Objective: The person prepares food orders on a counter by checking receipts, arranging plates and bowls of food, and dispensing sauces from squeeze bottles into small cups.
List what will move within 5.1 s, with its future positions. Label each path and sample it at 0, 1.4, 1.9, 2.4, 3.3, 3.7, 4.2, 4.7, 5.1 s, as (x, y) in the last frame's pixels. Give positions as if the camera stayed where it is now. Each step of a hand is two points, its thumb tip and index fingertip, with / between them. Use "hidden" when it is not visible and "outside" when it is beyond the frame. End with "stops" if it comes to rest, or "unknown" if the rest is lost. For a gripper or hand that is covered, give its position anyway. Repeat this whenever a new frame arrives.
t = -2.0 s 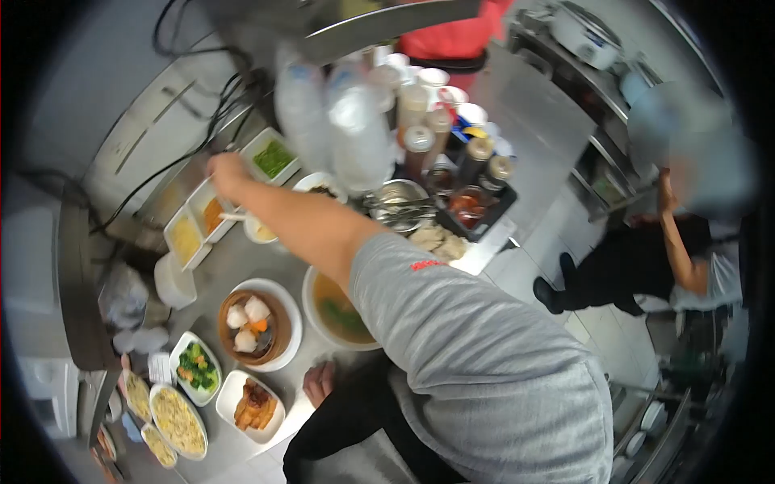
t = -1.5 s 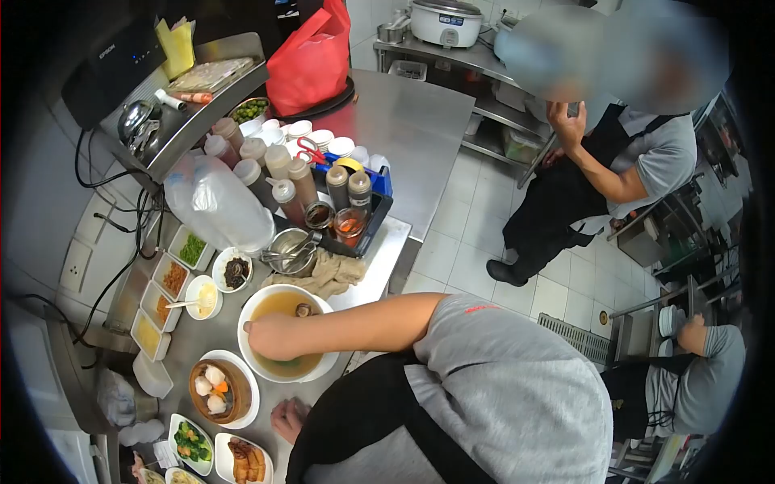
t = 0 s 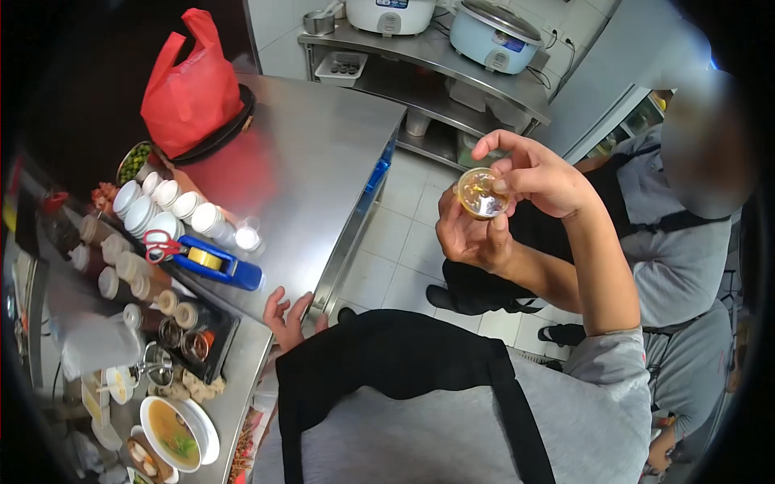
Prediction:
small clear sauce cup: (482, 192) (352, 66) (336, 73) (331, 66) hidden hidden hidden hidden hidden
wooden clothespin: hidden (247, 125) (247, 125) (247, 125) (247, 125) (266, 150) (288, 298) (148, 446) (144, 427)
left hand: (319, 318)/(305, 299) (335, 110)/(325, 100) (333, 120)/(321, 110) (333, 113)/(321, 107) (340, 113)/(331, 103) (344, 248)/(328, 244) (338, 342)/(323, 345) (341, 456)/(329, 461) outside
right hand: (499, 180)/(482, 159) (353, 65)/(354, 67) (338, 71)/(338, 72) (341, 77)/(342, 75) (283, 96)/(272, 93) (263, 146)/(259, 148) (294, 292)/(280, 303) (144, 445)/(140, 446) (135, 422)/(132, 418)

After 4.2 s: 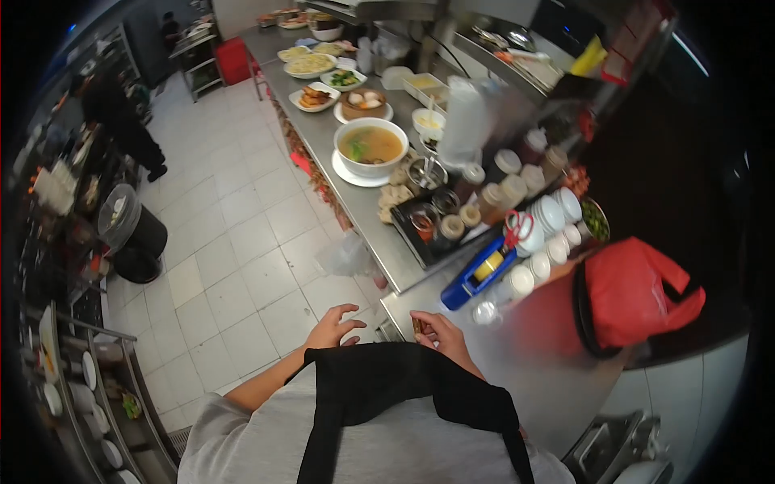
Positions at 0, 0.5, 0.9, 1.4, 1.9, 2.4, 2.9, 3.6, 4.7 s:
white bowl of soup: (371, 145) (371, 145) (371, 145) (371, 145) (371, 151) (361, 155) (343, 156) (527, 332) (581, 365)
white underplate: (358, 177) (358, 177) (358, 177) (358, 177) (348, 176) (332, 172) (295, 163) (469, 326) (555, 367)
wooden clothespin: (418, 324) (373, 120) (388, 125) (399, 129) stops
left hand: (358, 338)/(364, 326) (271, 264)/(274, 251) (240, 228)/(241, 217) (323, 140)/(332, 142) (358, 114)/(366, 127) (343, 114)/(353, 124) (320, 95)/(332, 108) (530, 248)/(534, 258) (590, 370)/(592, 355)
right hand: (420, 333)/(418, 317) (377, 120)/(378, 116) (396, 118)/(400, 118) (353, 187)/(351, 189) (386, 162)/(389, 168) (377, 166)/(378, 166) (354, 160)/(365, 167) (564, 376)/(550, 367) (595, 400)/(593, 404)

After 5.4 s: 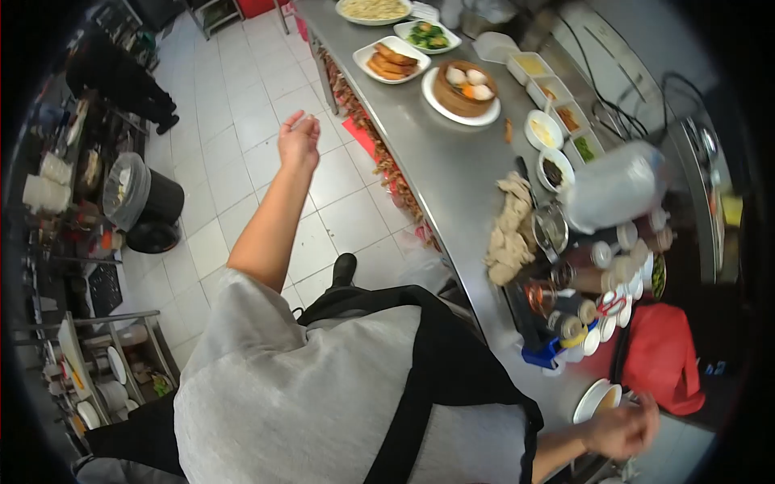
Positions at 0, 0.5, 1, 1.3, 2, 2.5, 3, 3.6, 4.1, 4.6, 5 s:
wooden clothespin: hidden hidden (355, 98) (336, 106) (505, 249) (646, 469) hidden hidden hidden hidden hidden
left hand: (310, 116)/(299, 113) (332, 121)/(334, 121) (333, 87)/(339, 93) (319, 89)/(324, 89) (374, 153)/(371, 124) (546, 353)/(565, 347) (607, 371)/(621, 370) (541, 375)/(558, 382) (181, 181)/(177, 166) (245, 60)/(247, 47) (305, 21)/(308, 14)
right hand: (645, 416)/(649, 411) (390, 166)/(392, 134) (394, 164)/(398, 138) (394, 163)/(398, 134) (377, 160)/(373, 109) (647, 468)/(649, 469) (587, 429)/(585, 429) unknown

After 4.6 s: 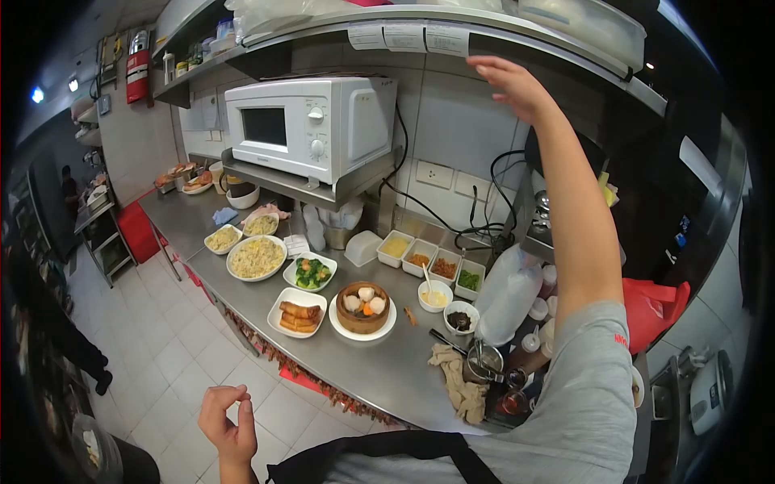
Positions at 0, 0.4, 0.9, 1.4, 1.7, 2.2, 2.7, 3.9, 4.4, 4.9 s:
paper order receipt: (447, 40) (467, 50) (599, 91) hidden hidden hidden (646, 99) hidden hidden hidden
square dish of spring rolls: (297, 313) (297, 313) (297, 313) (297, 313) (299, 314) (345, 378) (443, 453) (616, 478) (628, 444) (632, 445)
round plate of fried rice: (257, 258) (257, 258) (257, 258) (257, 258) (257, 258) (266, 267) (285, 365) (571, 454) (595, 439) (604, 441)
left hand: (243, 403)/(240, 394) (252, 345)/(251, 338) (231, 292)/(231, 285) (202, 310)/(201, 305) (217, 297)/(215, 292) (261, 287)/(268, 287) (268, 403)/(270, 386) (541, 462)/(547, 447) (580, 448)/(574, 436) (517, 473)/(518, 466)
right hand: (481, 73)/(474, 65) (488, 53)/(481, 34) (611, 85)/(617, 76) (324, 321)/(320, 314) (306, 332)/(312, 325) (362, 398)/(361, 384) (468, 478)/(464, 453) outside (628, 457)/(630, 449) (686, 411)/(686, 408)

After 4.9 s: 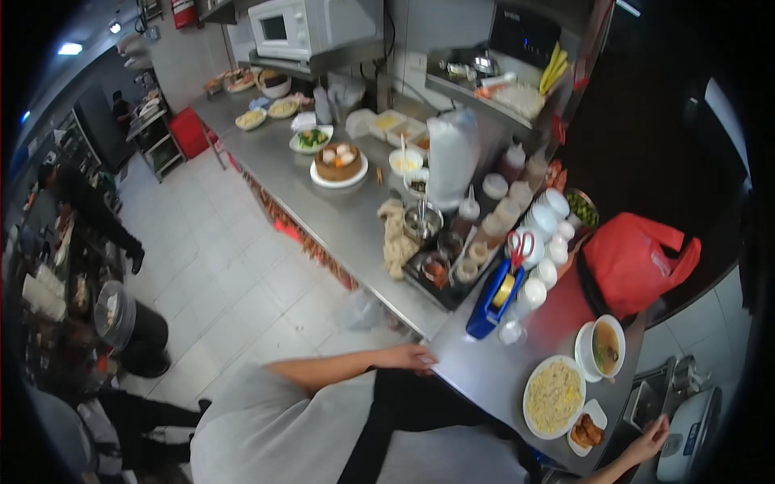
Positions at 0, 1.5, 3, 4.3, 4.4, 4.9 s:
square bowl of fried rice: (251, 119) (251, 119) (266, 181) (520, 374) stops
left hand: (428, 367)/(436, 363) (213, 135)/(216, 135) (242, 185)/(256, 182) (498, 379)/(503, 360) (500, 380)/(503, 359) (436, 394)/(426, 374)
right hand: (659, 422)/(660, 418) (339, 227)/(337, 220) (308, 257)/(311, 251) (569, 417)/(574, 413) (580, 368)/(582, 362) (561, 283)/(561, 282)

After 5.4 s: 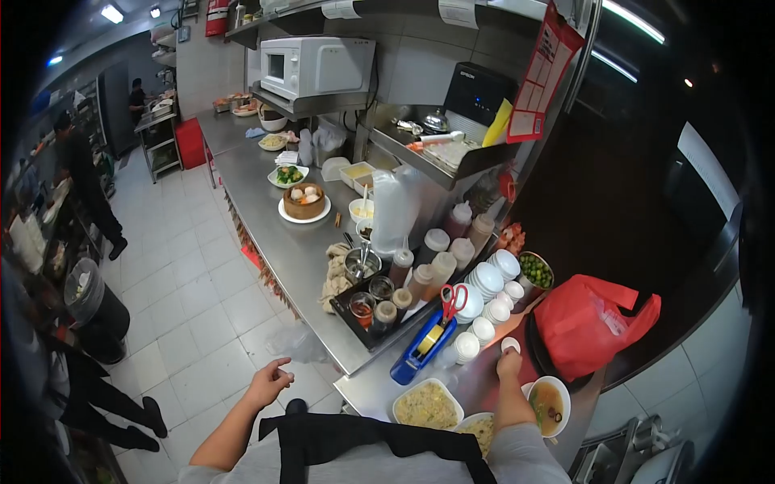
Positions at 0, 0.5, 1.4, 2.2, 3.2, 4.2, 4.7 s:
wooden clothespin: hidden hidden hidden (216, 223) (470, 402) hidden hidden
squeeze bottle of dark red sauce: (458, 220) (458, 220) (458, 220) (458, 220) (458, 220) (500, 203) (524, 193)
left hand: (290, 377)/(288, 361) (220, 278)/(221, 279) (213, 221)/(213, 221) (212, 224)/(215, 225) (275, 265)/(285, 254) (226, 232)/(230, 221) (229, 239)/(232, 225)
right hand: (507, 352)/(507, 351) (432, 248)/(434, 241) (240, 233)/(236, 225) (239, 224)/(237, 217) (474, 403)/(482, 399) (442, 221)/(466, 212) (504, 183)/(535, 185)

